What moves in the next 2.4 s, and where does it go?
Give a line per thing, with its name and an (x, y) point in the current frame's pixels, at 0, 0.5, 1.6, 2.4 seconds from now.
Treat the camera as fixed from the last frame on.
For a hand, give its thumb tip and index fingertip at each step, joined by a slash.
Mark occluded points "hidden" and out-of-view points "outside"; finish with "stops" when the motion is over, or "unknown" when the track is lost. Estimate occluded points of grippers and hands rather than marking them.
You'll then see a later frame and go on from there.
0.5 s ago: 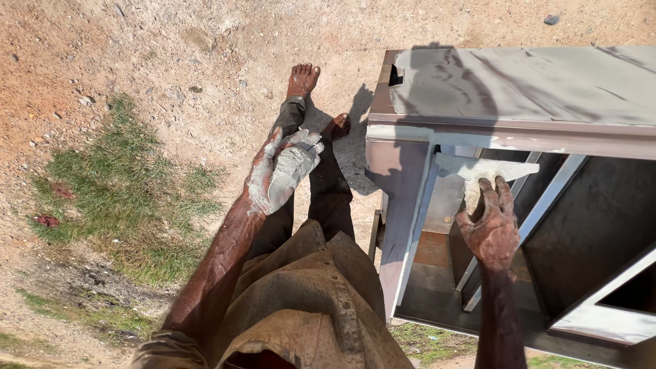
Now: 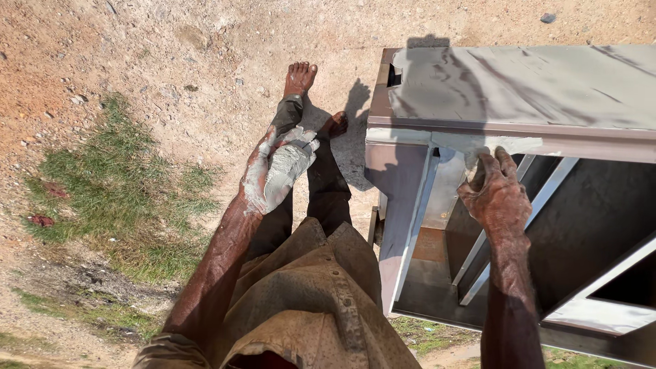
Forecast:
putty-covered scraper: (486, 147) (482, 177) (431, 267) (495, 167)
lump of grey putty: (287, 165) (312, 170) (478, 221) (345, 129)
left hand: (270, 128)/(298, 131) (296, 137)/(318, 140) (499, 178)/(509, 186) (353, 91)/(363, 105)
right hand: (460, 190)/(483, 154) (465, 219)/(487, 181) (439, 313)/(443, 269) (468, 206)/(489, 185)

